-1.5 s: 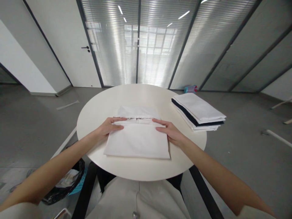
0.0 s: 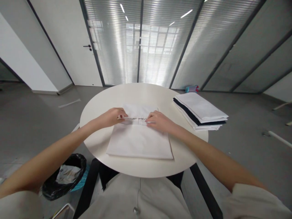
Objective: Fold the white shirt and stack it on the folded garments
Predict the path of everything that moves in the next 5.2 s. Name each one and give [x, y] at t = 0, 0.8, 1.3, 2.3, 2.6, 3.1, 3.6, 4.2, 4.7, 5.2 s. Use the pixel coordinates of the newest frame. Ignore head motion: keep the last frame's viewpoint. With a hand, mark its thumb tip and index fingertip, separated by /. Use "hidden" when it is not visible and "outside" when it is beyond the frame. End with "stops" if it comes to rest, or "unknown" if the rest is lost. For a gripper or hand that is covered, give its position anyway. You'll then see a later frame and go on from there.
left hand: [126, 121]/[127, 120] [131, 126]/[133, 125] [116, 120]/[119, 115] [127, 126]/[128, 119] [128, 126]/[128, 121] [128, 125]/[127, 122] [126, 123]/[127, 124] [126, 124]/[133, 122] [129, 126]/[132, 125] [135, 129]/[134, 127]
right hand: [148, 124]/[146, 124] [145, 126]/[146, 127] [163, 126]/[161, 119] [157, 127]/[155, 121] [157, 129]/[155, 122] [156, 128]/[155, 124] [157, 126]/[155, 126] [154, 128]/[153, 128] [146, 128]/[147, 128] [143, 128]/[144, 128]

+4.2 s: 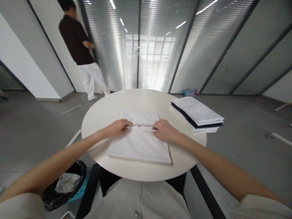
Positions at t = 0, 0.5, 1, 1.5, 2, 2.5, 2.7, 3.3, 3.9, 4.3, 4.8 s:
left hand: [126, 128]/[133, 126] [128, 130]/[131, 129] [135, 133]/[134, 131] stops
right hand: [153, 132]/[152, 131] [145, 131]/[146, 132] [143, 132]/[144, 132] [141, 132]/[143, 131] [145, 133]/[147, 132] [150, 133]/[151, 134] [153, 135]/[154, 134] [162, 134]/[161, 134] [159, 133]/[161, 134] [144, 132]/[144, 132] [135, 131]/[137, 132]

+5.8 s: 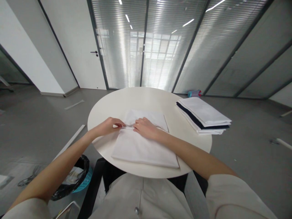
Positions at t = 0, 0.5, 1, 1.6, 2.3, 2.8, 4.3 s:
left hand: [121, 128]/[125, 127] [123, 127]/[127, 127] [124, 127]/[127, 128] [128, 127]/[127, 130] [128, 128]/[127, 130] [153, 135]/[154, 130] [142, 133]/[143, 131]
right hand: [133, 129]/[135, 129] [132, 128]/[133, 129] [131, 127]/[131, 129] [161, 132]/[160, 132] [164, 132]/[163, 132] [169, 135]/[167, 128] [161, 134]/[162, 137]

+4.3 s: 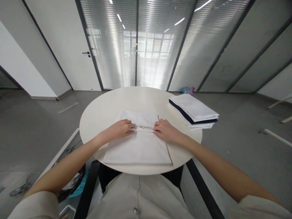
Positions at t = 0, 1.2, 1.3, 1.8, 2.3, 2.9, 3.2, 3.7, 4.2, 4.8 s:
left hand: [134, 132]/[136, 130] [127, 132]/[132, 132] [126, 132]/[131, 131] [118, 133]/[119, 131] [116, 119]/[117, 117] [123, 113]/[125, 110] [124, 113]/[125, 111] [124, 112]/[124, 112] [124, 113]/[125, 112] [124, 115]/[127, 111]
right hand: [154, 132]/[154, 135] [150, 133]/[151, 134] [151, 133]/[151, 134] [151, 131]/[151, 132] [157, 119]/[154, 120] [157, 114]/[154, 113] [156, 114]/[152, 114] stops

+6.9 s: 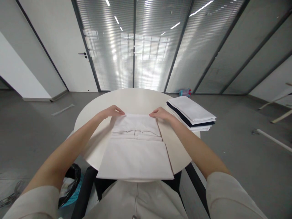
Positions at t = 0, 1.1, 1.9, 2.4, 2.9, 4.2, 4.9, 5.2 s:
white shirt: [136, 142] [136, 142] [136, 141] [135, 129] [134, 129] [134, 134] stops
left hand: [126, 115]/[125, 114] [121, 112]/[122, 114] [122, 115]/[121, 115] [122, 106]/[123, 100] [112, 122]/[118, 115] [115, 141]/[117, 135] [118, 145]/[122, 137] [118, 144]/[121, 139]
right hand: [149, 115]/[150, 116] [156, 119]/[152, 116] [151, 116]/[153, 117] [152, 106]/[151, 101] [157, 124]/[153, 116] [154, 146]/[152, 134] [152, 145]/[150, 135] [153, 142]/[151, 136]

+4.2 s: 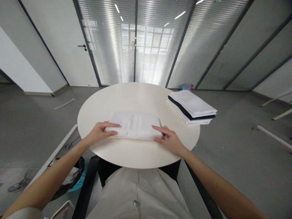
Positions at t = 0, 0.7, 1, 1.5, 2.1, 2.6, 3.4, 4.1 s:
white shirt: [136, 126] [136, 126] [135, 125] [136, 125] [136, 125] [135, 122] [138, 118] [134, 116]
left hand: [117, 132]/[119, 126] [120, 135]/[123, 129] [121, 135]/[123, 131] [115, 136]/[118, 128] [113, 138]/[111, 125] [116, 124]/[111, 116] [127, 127]/[129, 113] [117, 112]/[116, 112]
right hand: [155, 137]/[153, 126] [153, 137]/[151, 127] [154, 134]/[152, 128] [158, 136]/[155, 127] [164, 138]/[162, 127] [166, 129]/[160, 120] [147, 141]/[141, 133] [153, 107]/[153, 108]

